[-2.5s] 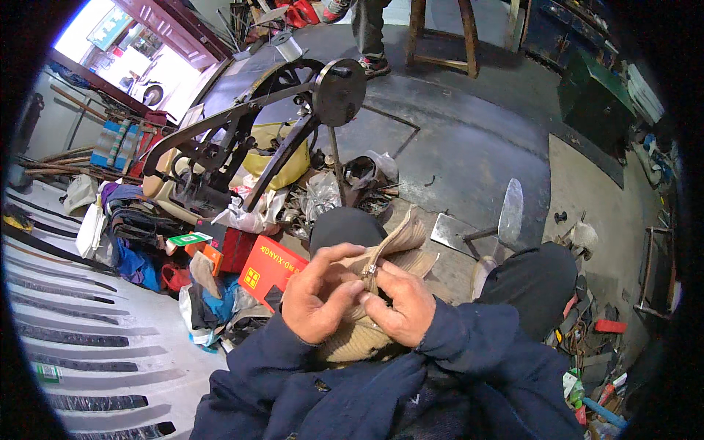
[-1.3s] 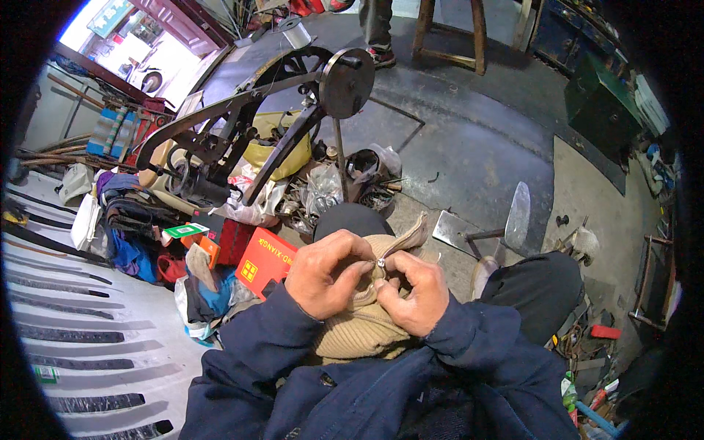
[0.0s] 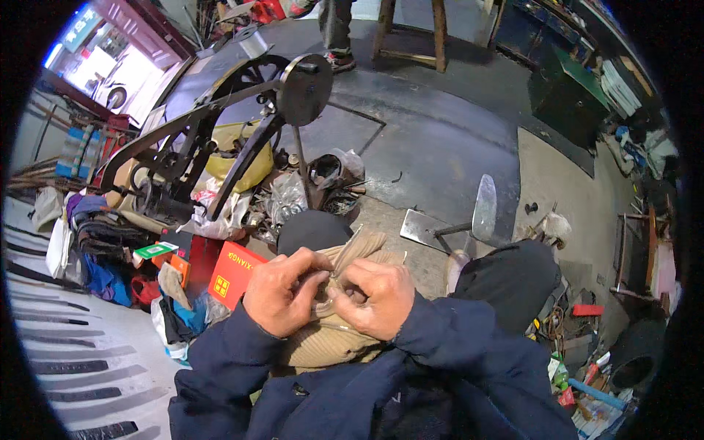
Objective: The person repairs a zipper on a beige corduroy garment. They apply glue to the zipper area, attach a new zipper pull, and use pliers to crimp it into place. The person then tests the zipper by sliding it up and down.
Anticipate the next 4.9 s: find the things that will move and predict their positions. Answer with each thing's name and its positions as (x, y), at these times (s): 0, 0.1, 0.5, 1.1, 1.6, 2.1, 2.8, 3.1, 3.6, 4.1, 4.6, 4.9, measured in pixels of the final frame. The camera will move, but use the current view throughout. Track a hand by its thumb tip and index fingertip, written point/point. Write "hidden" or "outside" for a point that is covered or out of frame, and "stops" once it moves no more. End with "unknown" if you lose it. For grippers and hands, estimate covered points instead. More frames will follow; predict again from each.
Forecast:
beige corduroy garment: (336, 313) (336, 313) (330, 312) (354, 280) (350, 294) (337, 295) (376, 324) (394, 320) (384, 302) (396, 319) (392, 324) (390, 324)
left hand: (321, 275)/(327, 266) (322, 276)/(326, 269) (317, 279)/(315, 271) (322, 212)/(322, 204) (283, 216)/(290, 200) (277, 218)/(286, 205) (398, 291)/(409, 272) (396, 290)/(402, 284) (338, 229)/(345, 215) (387, 295)/(392, 288) (398, 304)/(407, 293) (401, 302)/(410, 291)
right hand: (335, 291)/(349, 288) (336, 291)/(350, 289) (331, 308)/(346, 304) (313, 356)/(320, 347) (434, 249)/(427, 230) (390, 239)/(382, 233) (399, 254)/(407, 211) (457, 237)/(429, 210) (473, 216)/(451, 208) (434, 241)/(428, 240) (420, 243)/(415, 222) (422, 248)/(400, 229)

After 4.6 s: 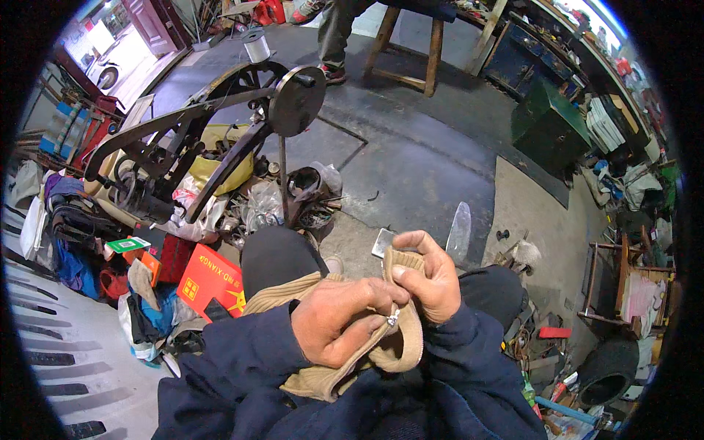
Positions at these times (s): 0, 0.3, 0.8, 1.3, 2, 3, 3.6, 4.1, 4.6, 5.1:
beige corduroy garment: (368, 341) (366, 340) (366, 339) (364, 340) (358, 339) (348, 347) (351, 346) (368, 347) (365, 352) (361, 352)
left hand: (376, 322)/(385, 312) (379, 321)/(389, 311) (372, 323)/(384, 313) (373, 319)/(388, 308) (349, 277)/(355, 270) (350, 290)/(355, 278) (339, 281)/(343, 268) (370, 302)/(376, 294) (368, 309)/(376, 301) (370, 314)/(377, 306)
right hand: (399, 265)/(395, 245) (400, 270)/(379, 250) (391, 266)/(383, 265) (390, 269)/(384, 265) (403, 301)/(389, 300) (371, 330)/(362, 325) (376, 327)/(363, 321) (406, 314)/(403, 315) (398, 322)/(387, 315) (395, 322)/(383, 312)

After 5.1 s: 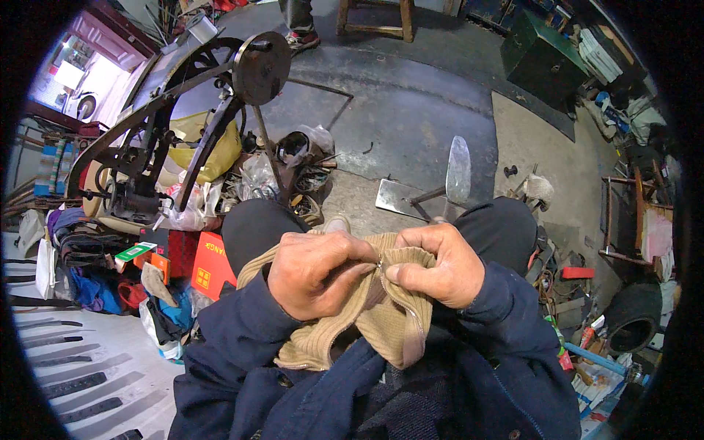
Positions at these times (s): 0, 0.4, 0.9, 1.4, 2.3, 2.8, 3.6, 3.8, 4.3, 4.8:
beige corduroy garment: (357, 311) (358, 311) (356, 310) (357, 308) (357, 315) (333, 295) (324, 298) stops
left hand: (362, 267)/(367, 257) (364, 270)/(368, 264) (366, 276)/(369, 268) (366, 270)/(370, 264) (360, 283)/(367, 270) (347, 211)/(361, 189) (325, 212)/(335, 196) (334, 204)/(344, 185) (321, 245)/(337, 224) (320, 249)/(333, 228)
right hand: (391, 274)/(377, 264) (391, 266)/(382, 264) (390, 268)/(382, 267) (394, 252)/(387, 257) (384, 238)/(377, 245) (373, 157)/(371, 173) (352, 183)/(349, 197) (358, 169)/(356, 185) (373, 170)/(357, 184) (372, 198)/(357, 195)

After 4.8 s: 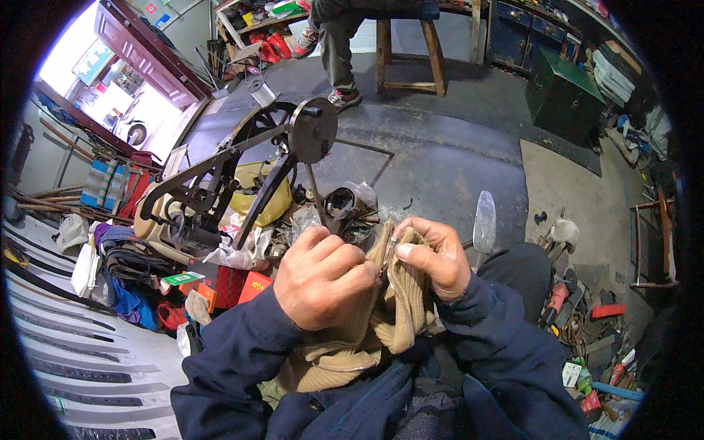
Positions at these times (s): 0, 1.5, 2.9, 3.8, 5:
beige corduroy garment: (361, 324) (361, 328) (334, 311) (352, 322) (354, 324)
left hand: (360, 287)/(371, 270) (370, 279)/(371, 268) (313, 242)/(310, 238) (363, 308)/(373, 287) (362, 297)/(370, 285)
right hand: (403, 248)/(391, 246) (381, 278)/(388, 223) (367, 318)/(367, 270) (384, 300)/(365, 292) (394, 298)/(393, 285)

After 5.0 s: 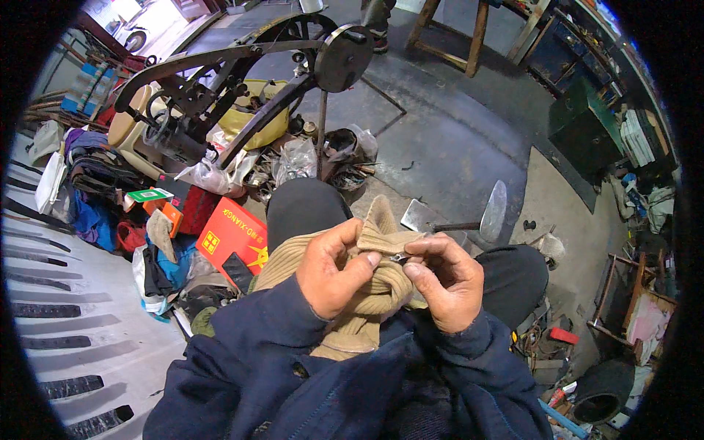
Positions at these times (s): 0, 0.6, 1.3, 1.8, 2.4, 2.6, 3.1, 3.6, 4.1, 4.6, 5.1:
left hand: (374, 258)/(385, 245) (375, 256)/(379, 251) (375, 260)/(381, 251) (378, 261)/(387, 245) (378, 262)/(387, 243) (380, 262)/(385, 251) (379, 260)/(364, 261) (381, 259)/(369, 257) (383, 263)/(372, 261) (384, 265)/(400, 247) (387, 266)/(399, 246)
right hand: (409, 266)/(411, 252) (414, 257)/(406, 264) (401, 262)/(385, 243) (402, 265)/(386, 241) (402, 263)/(385, 241) (401, 263)/(385, 241) (403, 261)/(386, 239) (401, 264)/(383, 243) (406, 262)/(388, 241) (408, 262)/(381, 248) (406, 263)/(386, 245)

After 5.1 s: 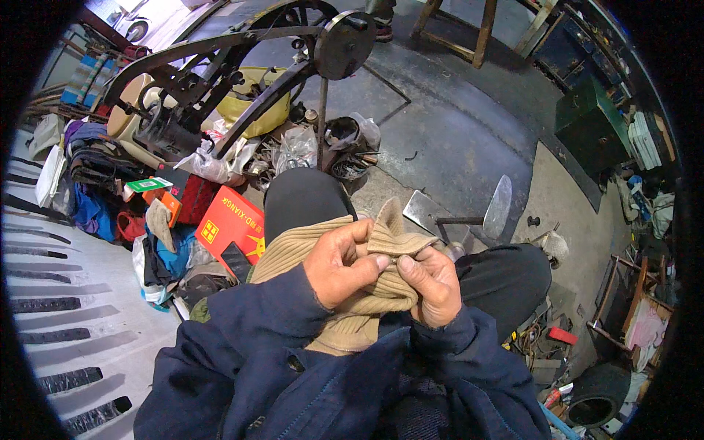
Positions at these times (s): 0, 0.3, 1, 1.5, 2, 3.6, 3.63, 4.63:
beige corduroy garment: (354, 286) (353, 285) (347, 262) (339, 284) (357, 280) (382, 257) (380, 257) (402, 259)
left hand: (384, 262)/(397, 241) (383, 266)/(396, 242) (402, 251)/(392, 247) (393, 258)/(395, 247) (383, 251)/(392, 248) (346, 216)/(356, 192) (344, 212)/(354, 188) (397, 221)/(386, 189)
right hand: (404, 260)/(384, 240) (400, 263)/(386, 245) (406, 255)/(397, 237) (409, 263)/(400, 245) (408, 250)/(387, 233) (548, 288)/(545, 280) (555, 295)/(552, 289) (438, 299)/(441, 303)

